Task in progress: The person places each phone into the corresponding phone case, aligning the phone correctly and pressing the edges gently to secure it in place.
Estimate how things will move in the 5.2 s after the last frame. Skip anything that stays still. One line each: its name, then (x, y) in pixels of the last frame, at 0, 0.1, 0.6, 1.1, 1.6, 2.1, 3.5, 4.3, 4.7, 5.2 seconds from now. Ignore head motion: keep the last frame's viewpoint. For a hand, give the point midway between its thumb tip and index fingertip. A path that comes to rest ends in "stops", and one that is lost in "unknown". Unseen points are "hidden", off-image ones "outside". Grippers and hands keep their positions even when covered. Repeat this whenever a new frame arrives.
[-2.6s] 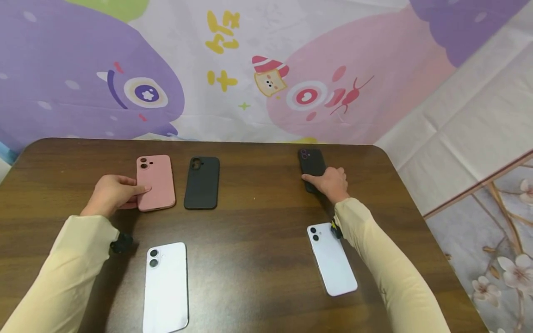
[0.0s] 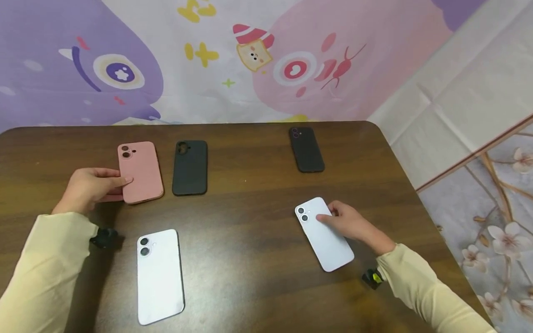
pink phone case: (140, 172) (139, 173) (141, 174) (145, 177) (149, 180) (156, 181) (175, 182) (186, 185) (189, 185) (196, 185)
white phone: (324, 234) (324, 232) (319, 222) (311, 216) (304, 211) (299, 210) (283, 202) (277, 201) (274, 200) (268, 200)
left hand: (135, 177) (136, 178) (136, 181) (137, 183) (141, 186) (148, 186) (164, 186) (174, 188) (178, 188) (184, 189)
right hand: (317, 213) (316, 211) (316, 199) (308, 193) (302, 190) (297, 188) (283, 180) (278, 180) (275, 180) (268, 180)

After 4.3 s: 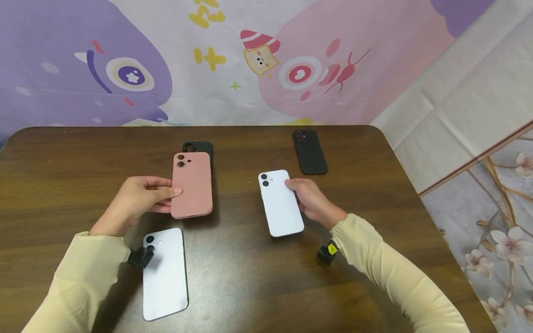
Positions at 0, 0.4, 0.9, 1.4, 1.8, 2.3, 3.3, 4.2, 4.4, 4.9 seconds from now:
pink phone case: (192, 185) (195, 185) (202, 185) (215, 186) (222, 188) (228, 190) (238, 194) (247, 197) stops
white phone: (281, 203) (278, 202) (271, 201) (267, 200) (264, 199) (263, 199) (261, 198) (260, 200) (259, 200) (253, 201)
left hand: (181, 187) (184, 188) (190, 188) (203, 189) (210, 191) (216, 192) (225, 197) (234, 202) stops
right hand: (282, 182) (278, 181) (272, 181) (268, 180) (266, 180) (263, 180) (261, 178) (260, 176) (261, 174) (256, 175)

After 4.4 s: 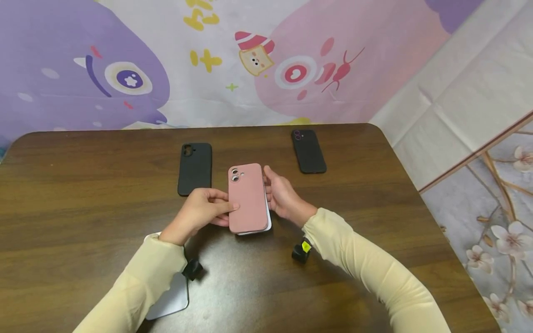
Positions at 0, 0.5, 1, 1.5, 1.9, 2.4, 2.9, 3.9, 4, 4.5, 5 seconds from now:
pink phone case: (247, 197) (247, 197) (249, 199) (252, 212) (250, 221) (243, 208) (224, 186) (220, 180) stops
left hand: (234, 202) (235, 203) (233, 197) (228, 195) (230, 208) (221, 197) (203, 184) stops
right hand: (259, 174) (254, 175) (250, 179) (243, 189) (238, 197) (245, 185) (257, 192) stops

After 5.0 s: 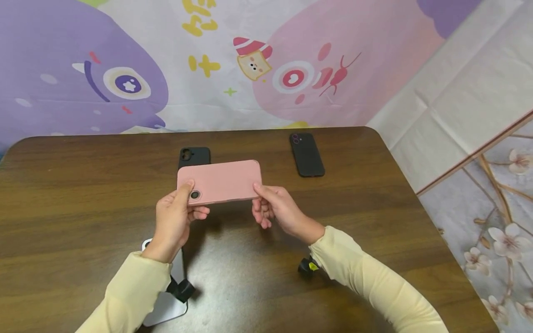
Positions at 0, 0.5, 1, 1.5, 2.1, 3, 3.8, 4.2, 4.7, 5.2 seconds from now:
pink phone case: (220, 182) (219, 182) (219, 182) (218, 180) (219, 181) (217, 184) (231, 204) (239, 216) (240, 222) (238, 210)
left hand: (199, 185) (197, 185) (199, 184) (222, 193) (219, 194) (222, 196) (225, 211) (229, 223) (234, 226) (230, 215)
right hand: (255, 196) (249, 189) (248, 188) (248, 189) (250, 189) (246, 196) (247, 184) (250, 186) (252, 187) (261, 181)

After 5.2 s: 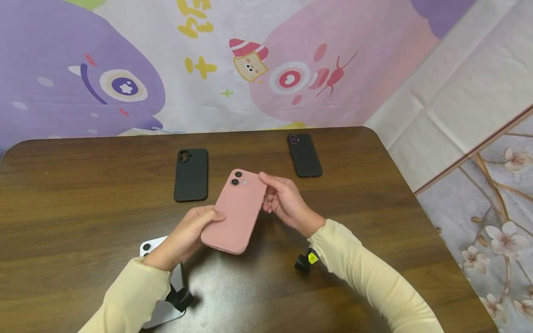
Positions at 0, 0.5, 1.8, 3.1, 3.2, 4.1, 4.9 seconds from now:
pink phone case: (236, 211) (235, 188) (216, 186) (209, 187) (210, 187) (232, 180) (246, 177)
left hand: (228, 216) (222, 211) (243, 193) (237, 198) (237, 200) (225, 193) (225, 196)
right hand: (258, 181) (268, 173) (253, 184) (247, 195) stops

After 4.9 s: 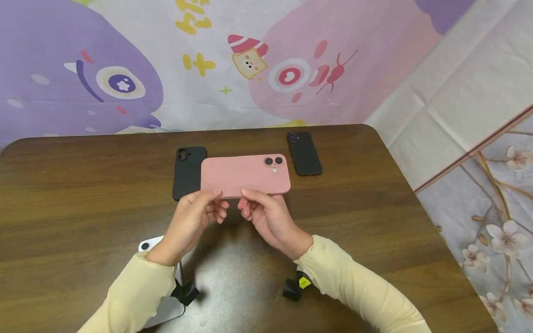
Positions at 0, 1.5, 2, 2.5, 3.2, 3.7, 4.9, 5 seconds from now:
pink phone case: (246, 176) (250, 177) (249, 191) (243, 191) (241, 187) (242, 187) (268, 160) (268, 160)
left hand: (224, 195) (231, 204) (227, 201) (233, 209) (232, 207) (233, 208) (187, 176) (187, 176)
right hand: (242, 193) (249, 188) (257, 194) (247, 192) (249, 188) (252, 188) (274, 161) (274, 160)

